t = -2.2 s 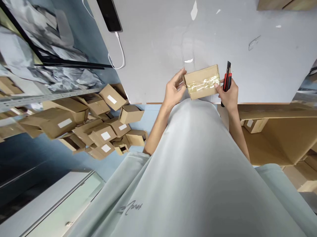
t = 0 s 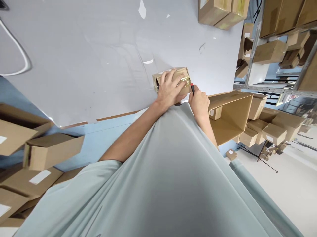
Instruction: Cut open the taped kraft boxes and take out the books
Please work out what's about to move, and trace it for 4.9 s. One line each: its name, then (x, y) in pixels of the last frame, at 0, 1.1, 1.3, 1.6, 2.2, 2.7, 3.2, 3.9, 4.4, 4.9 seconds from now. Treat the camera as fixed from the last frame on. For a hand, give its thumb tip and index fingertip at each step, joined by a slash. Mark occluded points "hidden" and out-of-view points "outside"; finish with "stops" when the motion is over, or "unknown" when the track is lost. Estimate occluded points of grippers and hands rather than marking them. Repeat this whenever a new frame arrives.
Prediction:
small taped kraft box: (173, 82) (172, 82) (163, 86) (149, 90) (150, 77) (154, 77) (154, 76) (154, 76) (157, 76) (155, 80)
red and black utility knife: (192, 88) (207, 86) (191, 84) (177, 85) (185, 71) (180, 81) (177, 85) (190, 76) hidden hidden
left hand: (189, 95)/(188, 82) (185, 96)/(181, 73) (171, 101)/(160, 72) (137, 106)/(121, 86) (124, 82)/(122, 79) (159, 81)/(157, 75) (167, 84)/(167, 82) (147, 76)/(146, 80) (137, 66)/(138, 68) (135, 68)/(134, 66)
right hand: (190, 90)/(193, 88) (205, 83)/(201, 87) (186, 78)/(185, 82) (170, 80)/(168, 84) (181, 73)/(177, 72) (181, 84)/(175, 74) (179, 88)/(170, 75) (191, 79)/(190, 74) (175, 69)/(170, 61) (166, 76)/(162, 65)

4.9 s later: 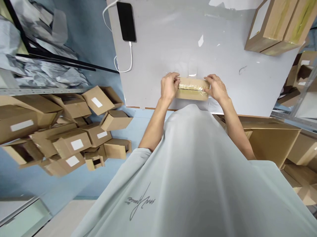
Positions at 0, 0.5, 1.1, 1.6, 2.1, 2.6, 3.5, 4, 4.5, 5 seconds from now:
small taped kraft box: (192, 89) (191, 87) (191, 85) (189, 89) (192, 88) (187, 84) stops
small peach-colored book: hidden hidden hidden hidden (193, 89) (202, 93) (220, 92) (218, 99) (187, 101) (179, 97)
white translucent wrapping sleeve: hidden (196, 87) (196, 87) (194, 87) (194, 84) (204, 85) (193, 87) (197, 88) hidden hidden
left hand: (182, 78)/(181, 76) (182, 88)/(181, 83) (182, 105)/(187, 100) (196, 92)/(191, 91) (185, 92)/(183, 95) (187, 94)/(190, 96) (187, 87)/(189, 83) (198, 85)/(195, 88) (179, 101)/(183, 102) (173, 116)/(177, 108)
right hand: (202, 87)/(202, 78) (203, 87)/(201, 82) (203, 71)/(205, 66) (203, 91)/(206, 85) (206, 91)/(204, 88) (207, 96)/(205, 96) (228, 96)/(227, 96) (226, 107)/(224, 107) (198, 118)/(190, 113) (176, 109)/(179, 105)

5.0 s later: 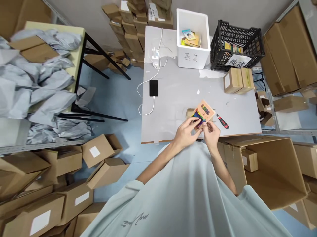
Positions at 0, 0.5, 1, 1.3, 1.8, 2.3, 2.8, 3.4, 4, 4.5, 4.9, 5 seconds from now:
small peach-colored book: (203, 115) (202, 113) (214, 106) (218, 110) (210, 102) (214, 109) (215, 111) (214, 109) (211, 113) (209, 108) (211, 104) (211, 104)
left hand: (200, 128)/(202, 122) (200, 115)/(196, 119) (215, 118)/(214, 114) (212, 110)/(208, 112) (209, 109)/(207, 108) (208, 106)/(205, 107) (204, 109)/(205, 107) (208, 110)/(204, 109) (207, 110)/(203, 114) (206, 111)/(203, 110) (210, 118)/(214, 118) (211, 120)/(215, 119)
right hand: (202, 121)/(201, 121) (213, 114)/(209, 112) (215, 113)/(210, 114) (224, 110)/(217, 112) (215, 112)/(211, 108) (222, 109)/(216, 108) (222, 110)/(218, 109) (222, 112)/(221, 111) (220, 112)/(217, 116) (217, 113)/(214, 110) (211, 114)/(208, 111) (213, 113)/(209, 112)

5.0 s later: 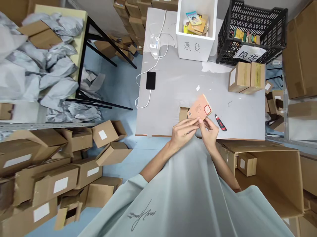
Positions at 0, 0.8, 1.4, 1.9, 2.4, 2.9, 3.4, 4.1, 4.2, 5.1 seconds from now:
small peach-colored book: (200, 109) (197, 108) (196, 116) (195, 118) (193, 125) (188, 121) (190, 122) (249, 56) (270, 36) hidden
left hand: (197, 127)/(201, 127) (193, 120)/(193, 119) (186, 116)/(185, 115) (186, 119)/(184, 112) (190, 117)/(191, 113) (178, 123)/(180, 115) (180, 129)/(182, 121) (237, 67)/(234, 57) (252, 53)/(251, 38) (178, 106)/(175, 111)
right hand: (199, 119)/(198, 117) (193, 120)/(191, 114) (203, 119)/(198, 119) (205, 120)/(205, 110) (191, 130)/(188, 128) (190, 130)/(195, 120) (193, 130)/(195, 122) (255, 71)/(251, 67) (274, 57)/(268, 54) (212, 115)/(212, 117)

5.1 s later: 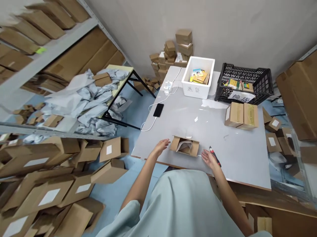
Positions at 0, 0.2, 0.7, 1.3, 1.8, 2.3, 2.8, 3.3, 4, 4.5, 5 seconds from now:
small taped kraft box: (185, 146) (186, 148) (146, 160) (44, 213) outside outside (91, 170) stops
white translucent wrapping sleeve: (184, 145) (183, 146) (131, 166) outside outside outside hidden hidden hidden hidden hidden
left hand: (172, 136)/(170, 140) (174, 144)/(174, 147) (134, 166)/(138, 159) (33, 234)/(46, 222) outside outside outside (57, 196)/(74, 190) (161, 197)/(162, 188) (208, 163)/(203, 160) (230, 139)/(228, 142)
right hand: (204, 148)/(205, 150) (198, 152)/(198, 152) (160, 161)/(166, 153) (68, 191)/(82, 181) outside/(11, 188) outside outside/(7, 198) (43, 205)/(70, 191) (172, 216)/(179, 200) (226, 160)/(230, 157) (239, 118)/(251, 119)

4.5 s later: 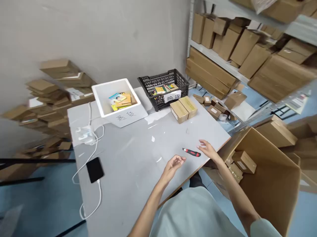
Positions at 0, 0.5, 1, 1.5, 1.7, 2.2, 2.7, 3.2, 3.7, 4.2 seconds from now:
taped kraft box with white label: (188, 107) (188, 104) (190, 106) (200, 136) (174, 152) (157, 175) (158, 172) (163, 170) stops
left hand: (185, 161)/(181, 163) (185, 130)/(187, 133) (186, 137)/(187, 140) (165, 170)/(168, 168) (152, 182)/(154, 177) (149, 195)/(143, 188) (150, 188)/(145, 183) (150, 188)/(151, 184) (150, 189)/(150, 184) (149, 186)/(148, 181)
right hand: (196, 146)/(198, 141) (183, 111)/(191, 106) (188, 114)/(195, 107) (198, 144)/(207, 139) (180, 163)/(186, 147) (173, 177)/(175, 155) (172, 172)/(173, 160) (179, 165)/(179, 160) (175, 164)/(175, 158) (175, 159)/(174, 158)

